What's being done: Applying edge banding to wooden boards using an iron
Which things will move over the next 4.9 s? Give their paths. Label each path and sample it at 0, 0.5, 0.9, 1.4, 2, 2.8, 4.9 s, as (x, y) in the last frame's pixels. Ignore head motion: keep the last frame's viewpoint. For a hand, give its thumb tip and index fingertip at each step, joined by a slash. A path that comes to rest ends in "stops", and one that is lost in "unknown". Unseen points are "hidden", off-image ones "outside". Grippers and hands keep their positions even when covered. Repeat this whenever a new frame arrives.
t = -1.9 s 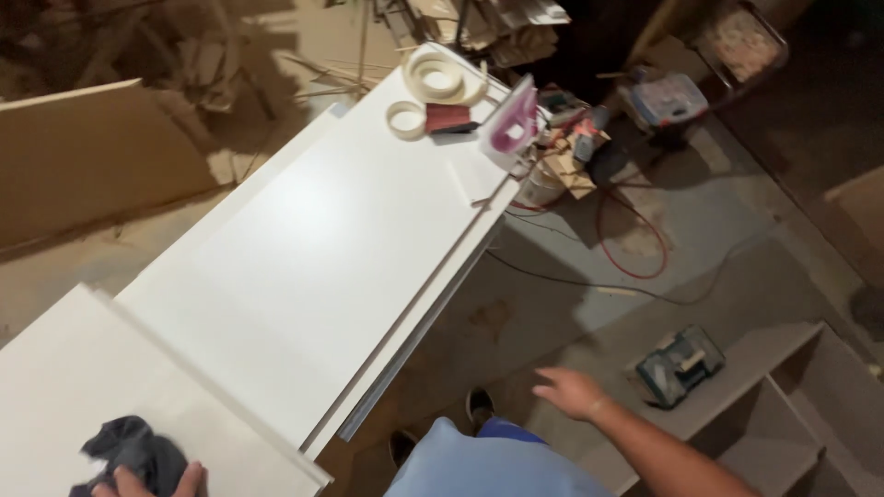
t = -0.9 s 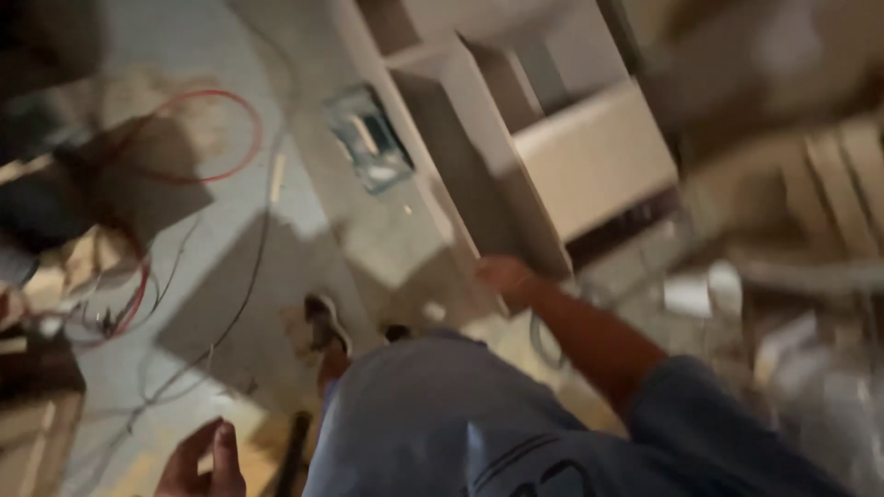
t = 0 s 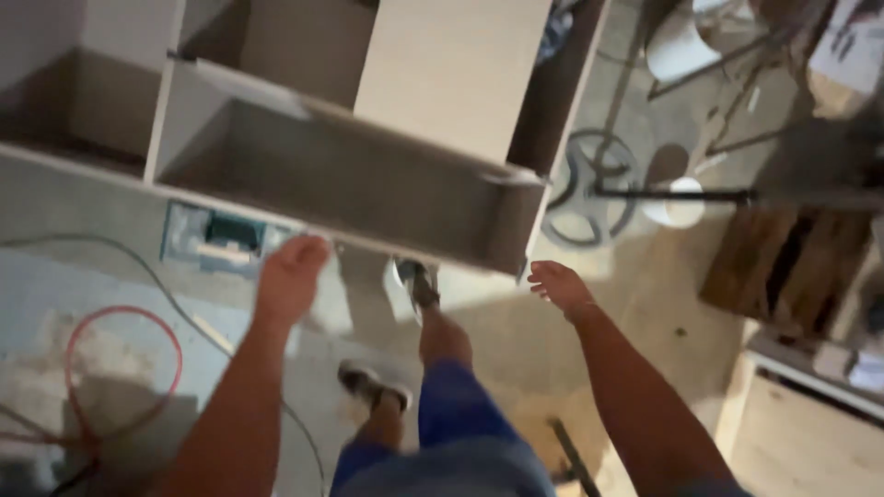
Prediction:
white laminated wooden board: (449, 69) (463, 16) (460, 21) (467, 21) (413, 27) outside hidden
left hand: (325, 248)/(317, 243) (380, 139)/(353, 127) (389, 102)/(360, 96) (388, 84)/(365, 88) (350, 229)/(356, 203) outside unknown
right hand: (540, 268)/(534, 268) (503, 140)/(515, 144) (512, 107)/(514, 125) (531, 91)/(520, 118) (524, 141)/(530, 141) (310, 385)/(342, 360) unknown

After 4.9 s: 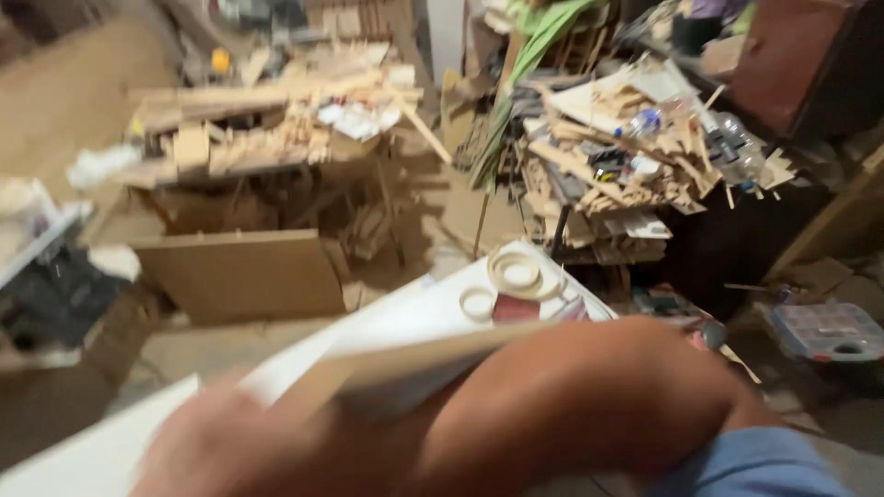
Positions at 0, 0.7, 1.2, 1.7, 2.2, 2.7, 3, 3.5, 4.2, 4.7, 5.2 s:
white laminated wooden board: hidden hidden (315, 417) (347, 423) (351, 407) (367, 401) (388, 395) (339, 447) (360, 393) (389, 373) (447, 426)

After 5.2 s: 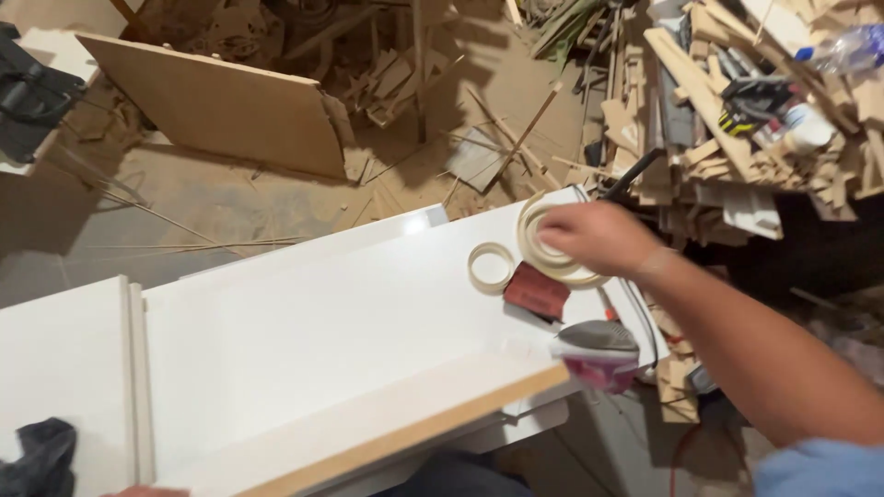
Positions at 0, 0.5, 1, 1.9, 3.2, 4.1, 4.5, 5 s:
white laminated wooden board: (387, 428) (377, 438) (364, 438) (340, 433) (256, 480) (289, 464) (276, 445) (256, 480)
cream edge banding strip: (490, 266) (484, 263) (480, 256) (492, 209) (334, 379) (340, 382) (299, 390) (275, 407)
left hand: outside/(212, 466) outside outside outside/(184, 482) (206, 452)/(194, 453) (161, 451)/(143, 468) (77, 451)/(80, 453) (38, 459)/(47, 466)
right hand: (537, 236)/(536, 233) (507, 274)/(499, 277) (489, 254)/(501, 256) (492, 215)/(503, 217) (471, 347)/(488, 343) (532, 322)/(543, 338) (524, 320)/(535, 320) (510, 349)/(514, 330)

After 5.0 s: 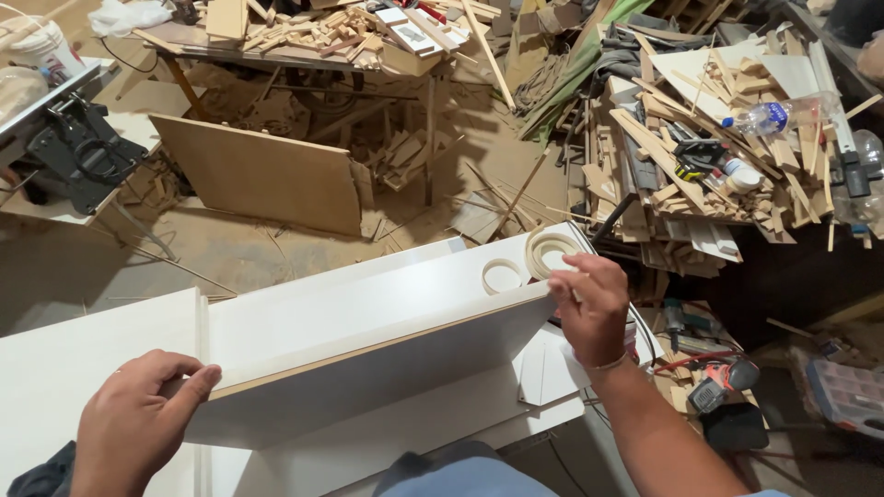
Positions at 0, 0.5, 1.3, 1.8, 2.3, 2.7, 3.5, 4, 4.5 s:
white laminated wooden board: (373, 384) (371, 384) (414, 378) (331, 389) (336, 390) (329, 392) (326, 397) stops
cream edge banding strip: (380, 338) (373, 345) (455, 319) (407, 325) (408, 326) (406, 327) (393, 331) (396, 328) (400, 331)
left hand: (209, 371)/(205, 385) (207, 378)/(200, 387) (436, 340)/(433, 320) (509, 321)/(532, 307) (509, 322)/(532, 306) (505, 329)/(544, 309) stops
right hand: (553, 280)/(553, 275) (536, 308)/(540, 294) (557, 307)/(557, 299) (571, 303)/(575, 299) (580, 299)/(581, 297) (571, 304)/(560, 301) (552, 297)/(591, 286) (549, 292)/(589, 287) (544, 290)/(583, 289)

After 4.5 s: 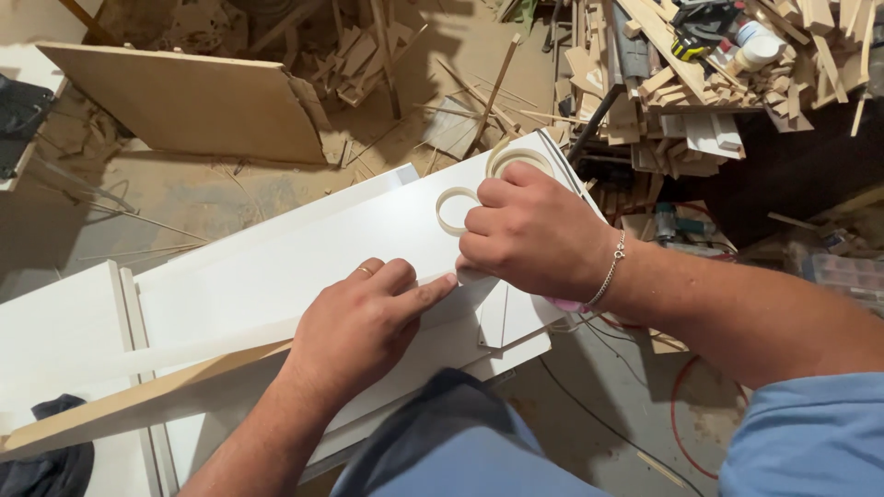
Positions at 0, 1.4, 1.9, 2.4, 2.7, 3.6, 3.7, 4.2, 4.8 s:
white laminated wooden board: (235, 384) (244, 378) (213, 383) stops
cream edge banding strip: (249, 338) (248, 341) (210, 351) (155, 352) (387, 238) (396, 239) (393, 235) (389, 243) (378, 256)
left hand: (409, 308)/(451, 283) (433, 297)/(430, 266) (396, 262)/(399, 273) (375, 263)/(378, 266) (376, 252)/(378, 248) (397, 252)/(403, 245) (387, 244)/(396, 240) (371, 258)/(369, 264) (359, 259)/(367, 268)
right hand: (446, 256)/(497, 251) (479, 260)/(487, 257) (432, 224)/(439, 235) (405, 207)/(412, 221) (398, 217)/(403, 231) (410, 212)/(407, 228) (410, 221)/(398, 198) (400, 256)/(393, 227) (396, 261)/(386, 232)

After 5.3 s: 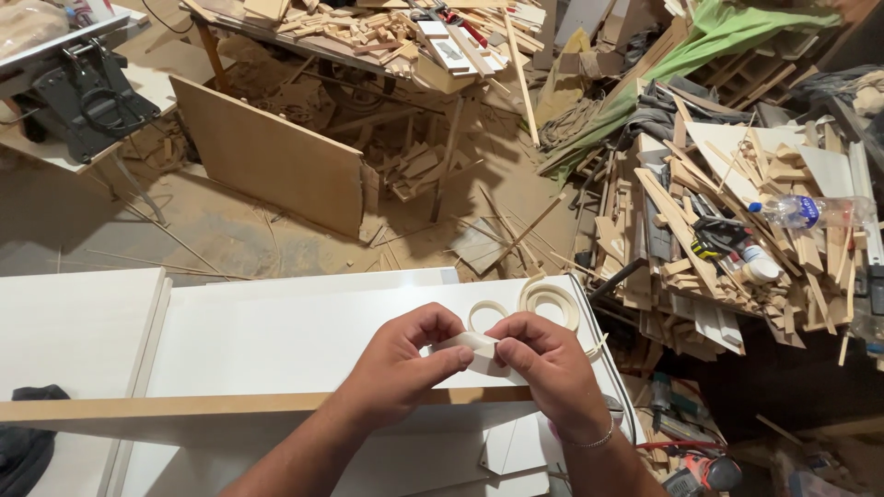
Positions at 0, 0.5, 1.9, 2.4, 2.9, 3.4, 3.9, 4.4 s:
cream edge banding strip: (477, 348) (477, 312) (480, 354) (487, 350) (487, 337) (486, 344) (477, 342) (414, 357)
left hand: (467, 353)/(460, 349) (461, 336)/(467, 329) (463, 379)/(472, 368) (476, 386)/(483, 364) (477, 376)/(475, 375) (475, 381)/(475, 375) (464, 377)/(471, 369) (388, 370)/(370, 378)
right hand: (500, 343)/(491, 342) (507, 338)/(508, 301) (492, 391)/(496, 369) (492, 386)/(495, 366) (493, 377)/(499, 365) (493, 381)/(503, 362) (496, 376)/(498, 362) (471, 353)/(482, 362)

